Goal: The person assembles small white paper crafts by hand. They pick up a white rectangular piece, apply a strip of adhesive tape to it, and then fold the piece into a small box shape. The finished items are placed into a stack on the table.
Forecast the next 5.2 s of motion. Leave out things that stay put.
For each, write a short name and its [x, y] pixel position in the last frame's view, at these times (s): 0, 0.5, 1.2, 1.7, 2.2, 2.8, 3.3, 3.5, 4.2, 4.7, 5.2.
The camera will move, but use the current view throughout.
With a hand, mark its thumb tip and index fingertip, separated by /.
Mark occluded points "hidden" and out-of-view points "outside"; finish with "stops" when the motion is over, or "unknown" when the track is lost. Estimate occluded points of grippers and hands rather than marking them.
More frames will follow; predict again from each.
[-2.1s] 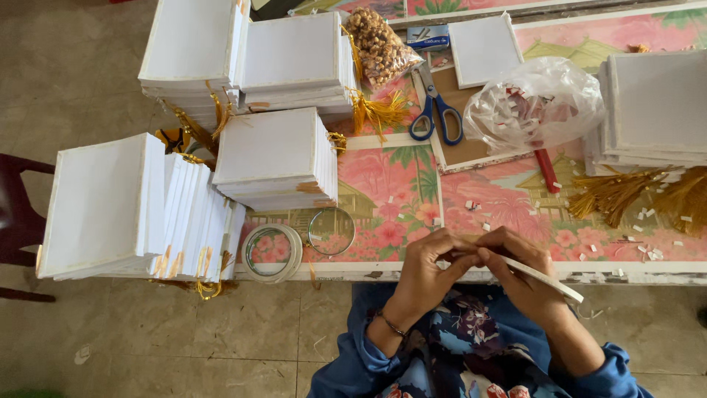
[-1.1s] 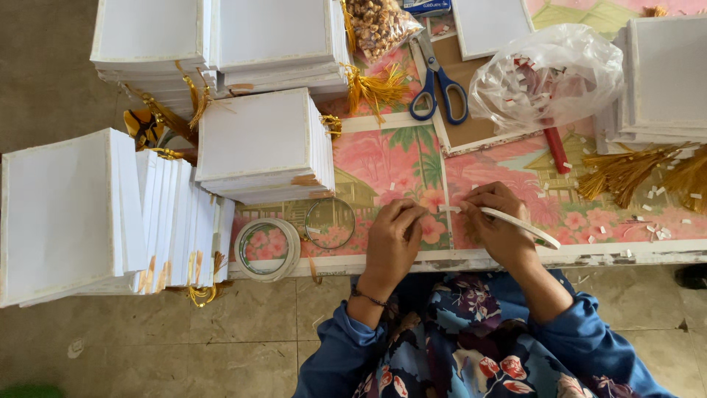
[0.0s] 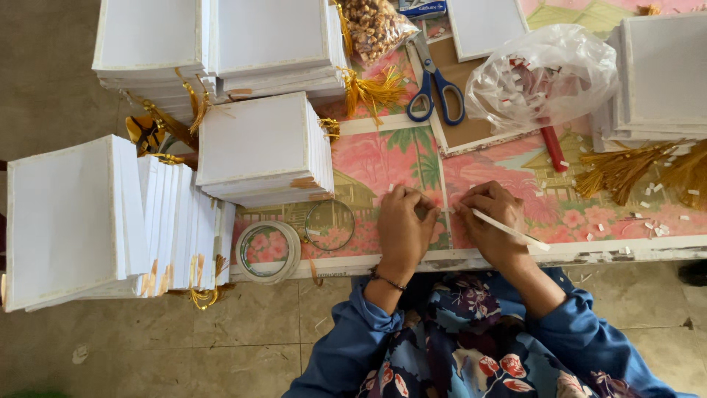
thin white tape roll: [510, 230] [507, 260] [511, 252] [513, 255] [514, 255] [517, 254] [518, 254] [516, 256] [508, 259] [536, 262] [555, 233]
left hand: [438, 211]/[430, 211] [431, 211]/[423, 213] [430, 213]/[422, 215] [427, 203]/[423, 208] [441, 215]/[434, 211] [443, 215]/[441, 212] [440, 210]/[439, 209] [437, 208]/[439, 208] [435, 202]/[438, 206] [422, 174]/[424, 177] [417, 167]/[420, 166]
right hand: [458, 204]/[461, 208] [459, 230]/[459, 232] [473, 220]/[463, 217] [463, 217]/[461, 213] [463, 215]/[461, 215] [469, 217]/[467, 214] [473, 214]/[464, 207] [472, 216]/[464, 192] [465, 221]/[458, 222] [491, 215]/[481, 216] [508, 211]/[501, 189]

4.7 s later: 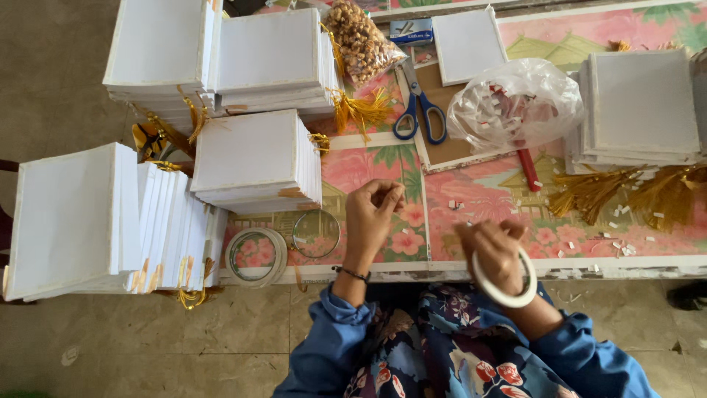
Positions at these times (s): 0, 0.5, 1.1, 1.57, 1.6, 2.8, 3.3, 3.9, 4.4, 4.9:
thin white tape roll: [504, 275] [526, 249] [526, 243] [515, 253] [516, 252] [523, 253] [522, 250] [519, 248] [513, 254] [494, 271]
left hand: [401, 189]/[403, 192] [400, 183]/[403, 182] [397, 179]/[398, 168] [449, 228]/[457, 214] [448, 228]/[458, 215] [433, 213]/[432, 207] [432, 222]/[437, 213] [439, 224]/[439, 213] [439, 229]/[435, 221] [430, 232]/[428, 230]
right hand: [464, 230]/[455, 231] [484, 227]/[477, 206] [472, 220]/[474, 196] [459, 225]/[464, 205] [458, 224]/[464, 206] [461, 217]/[458, 228] [460, 217]/[458, 227] [456, 219]/[456, 228] [453, 226]/[457, 233] [453, 239]/[455, 243]

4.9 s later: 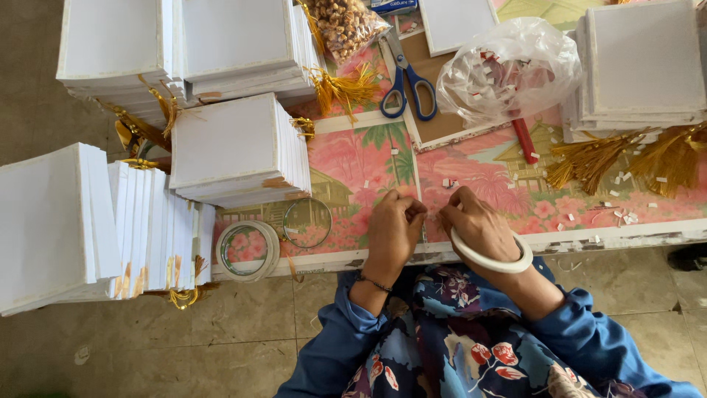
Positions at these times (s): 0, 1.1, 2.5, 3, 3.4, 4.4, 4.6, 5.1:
thin white tape roll: [492, 250] [493, 253] [511, 243] [497, 215] [496, 213] [500, 208] [507, 209] [519, 211]
left hand: [423, 215]/[422, 212] [428, 217]/[424, 216] [424, 214]/[418, 217] [404, 185]/[404, 181] [446, 184]/[449, 178] [447, 185]/[451, 178] [439, 180]/[441, 174] [413, 217]/[417, 213]
right hand: [448, 220]/[450, 225] [449, 216]/[456, 221] [468, 210]/[470, 208] [451, 189]/[456, 177] [456, 188]/[459, 174] [459, 187]/[469, 171] [464, 184]/[473, 171] [486, 168]/[494, 165]

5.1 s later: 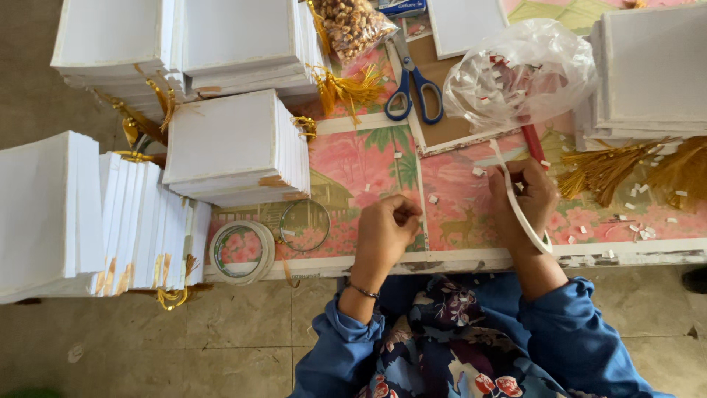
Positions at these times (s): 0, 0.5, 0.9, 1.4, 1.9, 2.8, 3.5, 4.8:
thin white tape roll: [528, 218] [539, 252] [537, 266] [526, 261] [528, 253] [533, 246] [533, 247] [541, 272]
left hand: [416, 221]/[419, 216] [411, 226]/[421, 216] [428, 239]/[426, 235] [416, 233]/[421, 229] [421, 234]/[429, 231] [423, 229]/[416, 219] [422, 237]/[413, 225] [443, 239]/[440, 234]
right hand: [493, 171]/[502, 169] [468, 223]/[463, 234] [469, 226]/[470, 243] [455, 231]/[462, 240] [460, 225]/[460, 230] [463, 218]/[464, 234] [464, 217]/[464, 234] [468, 228]/[465, 251]

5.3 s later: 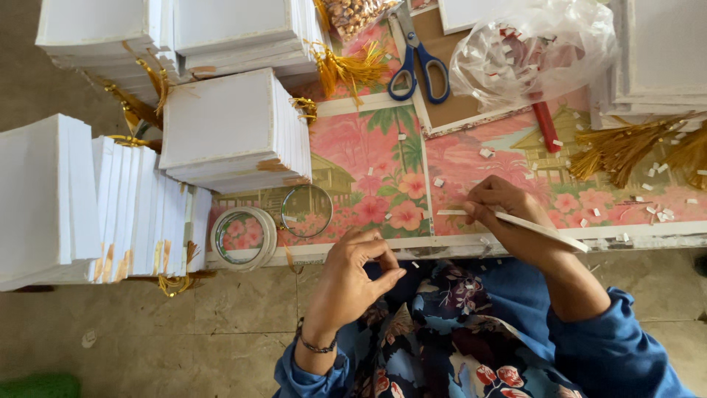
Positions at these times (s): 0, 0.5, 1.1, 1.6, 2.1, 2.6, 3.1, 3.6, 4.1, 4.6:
thin white tape roll: [541, 231] [517, 224] [511, 225] [507, 234] [503, 251] [513, 264] [540, 190] [547, 193] [551, 191] [561, 188]
left hand: [405, 269]/[390, 275] [400, 224]/[408, 219] [410, 233]/[420, 225] [424, 221]/[416, 220] [420, 225]/[410, 226] [416, 221]/[409, 226] [424, 222]/[415, 223] [386, 172]/[386, 171] [389, 171]/[386, 167] [465, 173]/[466, 156]
right hand: [465, 205]/[468, 224] [448, 209]/[458, 215] [448, 212]/[454, 213] [448, 215]/[456, 216] [448, 219]/[452, 227] [455, 232]/[453, 240] [493, 158]/[495, 146] [496, 158]/[499, 151] [504, 157]/[508, 148] [495, 158]/[506, 147]

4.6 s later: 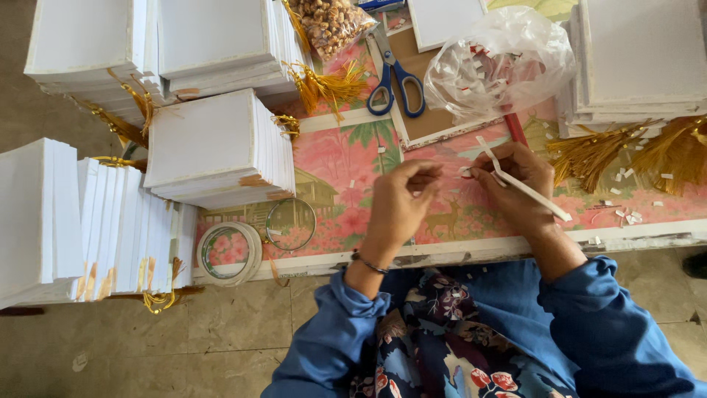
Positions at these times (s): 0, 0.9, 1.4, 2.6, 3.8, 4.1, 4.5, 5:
thin white tape roll: [534, 195] [538, 196] [537, 195] [515, 242] [492, 260] [491, 262] [485, 275] [506, 249]
left hand: [441, 182]/[441, 166] [432, 171]/[433, 165] [460, 176]/[462, 167] [404, 230]/[412, 226] [404, 244]/[412, 236] [414, 237]/[406, 238] [412, 241]/[403, 240] [409, 242]/[403, 244]
right hand: [471, 168]/[480, 157] [482, 167]/[498, 155] [475, 175]/[489, 157] [442, 225]/[450, 241] [432, 233]/[444, 242] [432, 234]/[444, 240] [429, 241]/[436, 246] [451, 212]/[456, 213]

